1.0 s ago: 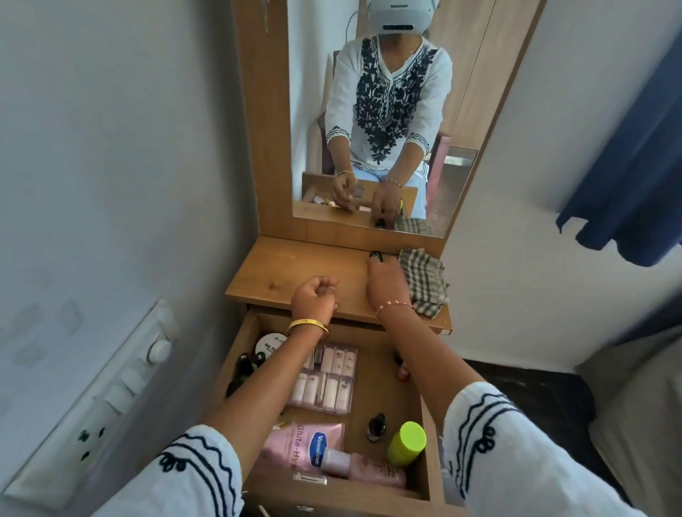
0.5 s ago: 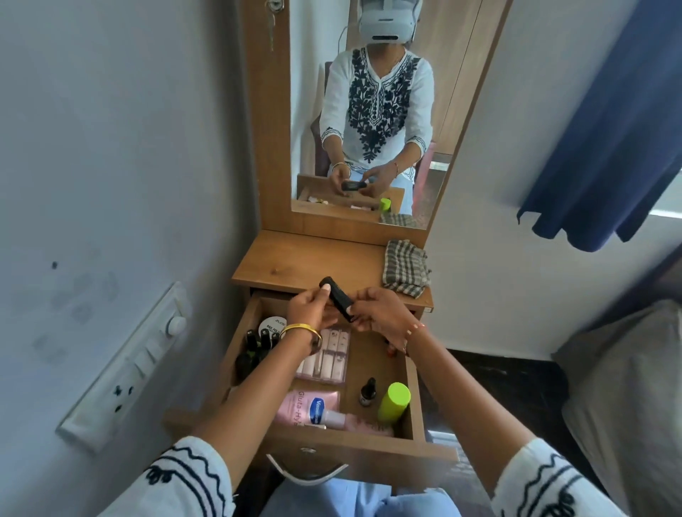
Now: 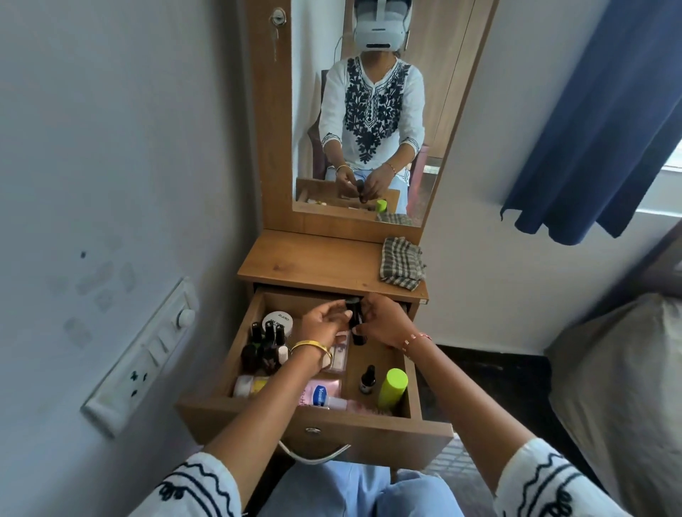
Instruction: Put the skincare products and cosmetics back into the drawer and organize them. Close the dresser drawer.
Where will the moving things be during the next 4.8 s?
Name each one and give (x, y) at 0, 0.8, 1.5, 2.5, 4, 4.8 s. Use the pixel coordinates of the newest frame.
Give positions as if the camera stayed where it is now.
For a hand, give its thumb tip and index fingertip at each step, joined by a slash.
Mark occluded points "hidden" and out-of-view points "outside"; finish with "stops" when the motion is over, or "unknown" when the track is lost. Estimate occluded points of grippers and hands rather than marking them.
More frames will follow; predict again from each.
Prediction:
black cosmetic tube: (356, 320) (383, 331) (384, 337) (397, 391) (397, 391) hidden
wooden dresser drawer: (320, 386) (320, 386) (320, 386) (320, 386) (322, 365) (328, 327)
left hand: (349, 313)/(345, 301) (335, 342)/(344, 339) (337, 342)/(346, 341) (305, 391)/(312, 386) (292, 396)/(275, 387) (298, 333)/(299, 334)
right hand: (352, 330)/(357, 309) (388, 340)/(384, 330) (395, 334)/(386, 326) (347, 410)/(342, 393) (377, 389)/(378, 396) (373, 323)/(374, 332)

